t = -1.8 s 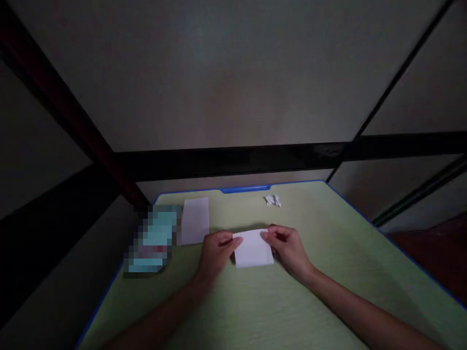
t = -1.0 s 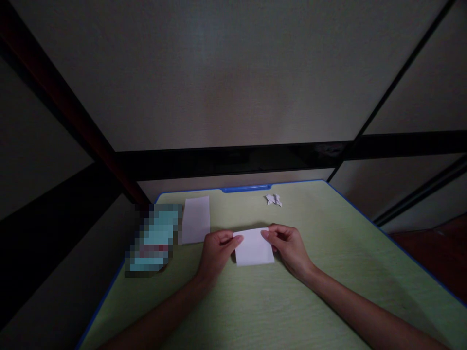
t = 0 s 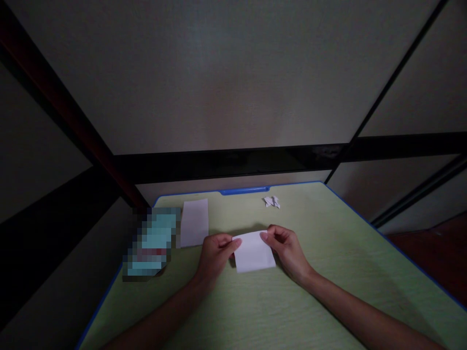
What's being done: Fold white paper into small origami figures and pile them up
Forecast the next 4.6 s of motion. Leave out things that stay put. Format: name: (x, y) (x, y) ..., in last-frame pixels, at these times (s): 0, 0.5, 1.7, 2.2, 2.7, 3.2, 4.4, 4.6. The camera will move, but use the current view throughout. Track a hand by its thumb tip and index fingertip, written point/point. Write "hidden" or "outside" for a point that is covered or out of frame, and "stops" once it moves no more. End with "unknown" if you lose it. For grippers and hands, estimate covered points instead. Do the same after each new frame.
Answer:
white folded paper: (254, 252) (253, 252) (241, 238) (250, 236) (257, 239) (257, 239) (249, 229) (249, 228)
left hand: (243, 241)/(240, 250) (243, 241)/(237, 252) (232, 231)/(229, 237) (239, 237)/(238, 242) (249, 249)/(246, 257) (249, 250)/(245, 257) (243, 243)/(242, 249) (242, 242)/(242, 248)
right hand: (262, 233)/(269, 244) (261, 234)/(268, 244) (255, 240)/(264, 254) (264, 228)/(270, 240) (267, 226)/(265, 237) (267, 226)/(263, 236) (259, 233)/(265, 253) (259, 232)/(267, 251)

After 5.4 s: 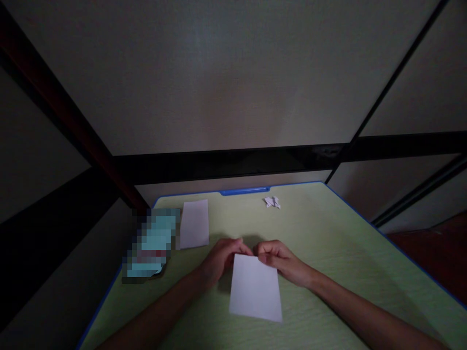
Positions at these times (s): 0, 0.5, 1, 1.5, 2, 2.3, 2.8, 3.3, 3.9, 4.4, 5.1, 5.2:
white folded paper: (256, 287) (261, 306) (269, 311) (281, 314) (258, 306) (255, 302) (227, 266) (255, 276) (280, 265) (261, 270) (247, 244) (247, 245)
left hand: (244, 240)/(249, 260) (252, 271)/(248, 278) (244, 270)/(242, 276) (241, 268)/(237, 278) (254, 269)/(242, 279) (254, 262)/(244, 271) (231, 237)/(224, 245) (246, 247)/(237, 260) (243, 254)/(240, 265) (248, 248)/(241, 264) (232, 234)/(227, 243) (234, 234)/(231, 240)
right hand: (259, 256)/(269, 266) (257, 271)/(268, 279) (269, 271)/(273, 277) (277, 276)/(278, 279) (255, 271)/(263, 277) (256, 268)/(264, 275) (272, 250)/(277, 258) (259, 248)/(267, 260) (279, 237)/(283, 242) (267, 246)/(273, 255) (273, 238)/(278, 244) (271, 242)/(277, 245)

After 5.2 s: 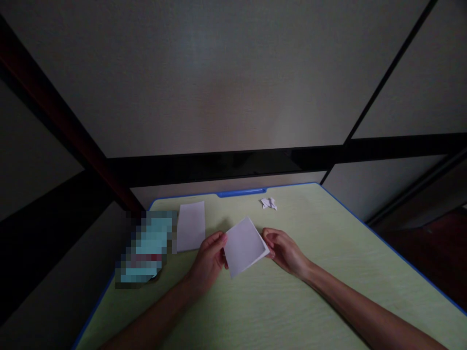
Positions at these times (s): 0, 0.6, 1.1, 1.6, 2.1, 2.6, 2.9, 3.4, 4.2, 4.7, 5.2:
white folded paper: (244, 247) (247, 247) (247, 245) (241, 241) (246, 246) (244, 249) (244, 249) (244, 249) (253, 257) (253, 264) (232, 246)
left hand: (231, 236)/(228, 242) (250, 258)/(261, 264) (238, 242)/(236, 249) (233, 237)/(230, 250) (240, 242)/(237, 252) (234, 236)/(237, 241) (235, 237)/(238, 238) (235, 237)/(237, 240) (244, 247)/(244, 251) (245, 245)/(244, 255) (218, 229)/(220, 238)
right hand: (268, 243)/(274, 246) (257, 249)/(255, 259) (257, 248)/(256, 254) (263, 235)/(263, 234) (258, 243)/(260, 237) (256, 246)/(258, 243) (256, 247)/(258, 243) (256, 247)/(258, 244) (251, 240)/(253, 246) (249, 244)/(251, 253) (245, 250)/(255, 263)

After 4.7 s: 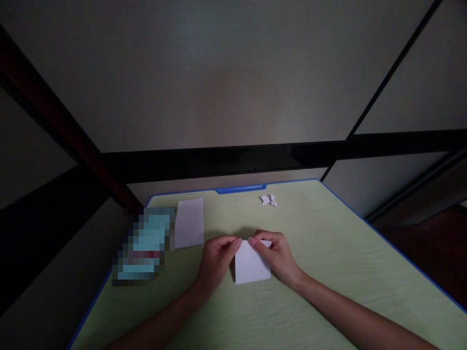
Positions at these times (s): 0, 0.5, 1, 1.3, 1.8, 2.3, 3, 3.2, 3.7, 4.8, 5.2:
white folded paper: (252, 262) (231, 244) (227, 245) (236, 258) (239, 257) (242, 257) (245, 259) (245, 259) (239, 254) (243, 249) (242, 249)
left hand: (244, 242)/(243, 253) (217, 226)/(218, 235) (213, 225)/(216, 234) (226, 232)/(227, 243) (237, 241)/(238, 252) (241, 243)/(240, 253) (244, 248)/(243, 257) (245, 248)/(242, 257) (237, 242)/(235, 254) stops
right hand: (248, 241)/(250, 250) (244, 247)/(253, 261) (249, 252)/(254, 265) (247, 267)/(241, 259) (246, 251)/(247, 260) (248, 246)/(252, 257) (250, 248)/(255, 259) (249, 247)/(254, 258) (249, 246)/(255, 253) (256, 238)/(258, 241) (249, 242)/(250, 249)

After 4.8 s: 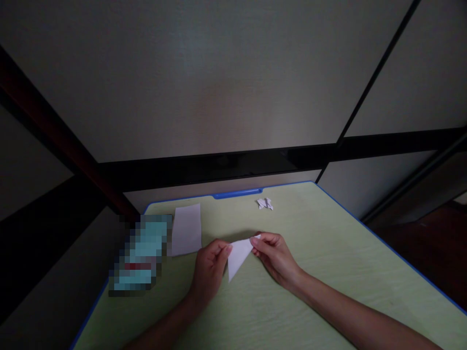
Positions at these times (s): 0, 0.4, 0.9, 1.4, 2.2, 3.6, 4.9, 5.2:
white folded paper: (239, 254) (239, 254) (240, 254) (241, 253) (243, 249) (238, 238) stops
left hand: (231, 247)/(232, 257) (232, 246)/(232, 256) (236, 248)/(232, 257) (237, 247)/(231, 259) (239, 248)/(234, 261) (239, 246)/(241, 254) (241, 249)/(242, 258) (242, 251)/(243, 258)
right hand: (251, 242)/(254, 245) (245, 247)/(247, 253) (246, 246)/(248, 252) (247, 243)/(250, 255) (242, 259)/(248, 268) (252, 242)/(250, 245) (251, 238)/(249, 251) (253, 238)/(250, 254)

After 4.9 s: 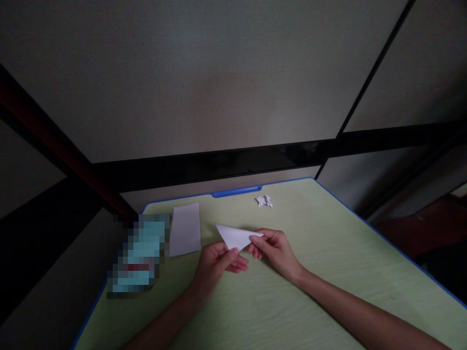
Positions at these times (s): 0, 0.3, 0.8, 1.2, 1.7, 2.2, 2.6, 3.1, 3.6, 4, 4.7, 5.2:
white folded paper: (236, 238) (237, 239) (242, 244) (243, 240) (241, 244) (239, 249) (239, 249) (239, 251) (237, 251) (238, 251) (237, 253) (237, 255)
left hand: (241, 248)/(242, 256) (242, 250)/(243, 257) (245, 255)/(247, 261) (238, 242)/(244, 258) (234, 237)/(236, 235) (232, 235)/(236, 235) (232, 235)/(235, 236) (240, 243)/(241, 244) (240, 242)/(240, 249) (236, 240)/(235, 243) (240, 247)/(238, 251) (242, 248)/(240, 252)
right hand: (250, 237)/(249, 249) (253, 236)/(250, 253) (245, 248)/(247, 254) (244, 245)/(252, 255) (243, 251)/(249, 258) (240, 255)/(247, 263) (240, 256)/(247, 263) (240, 256)/(248, 263) (239, 257)/(248, 265) (239, 258)/(248, 266) (238, 260)/(248, 267) (240, 248)/(249, 269)

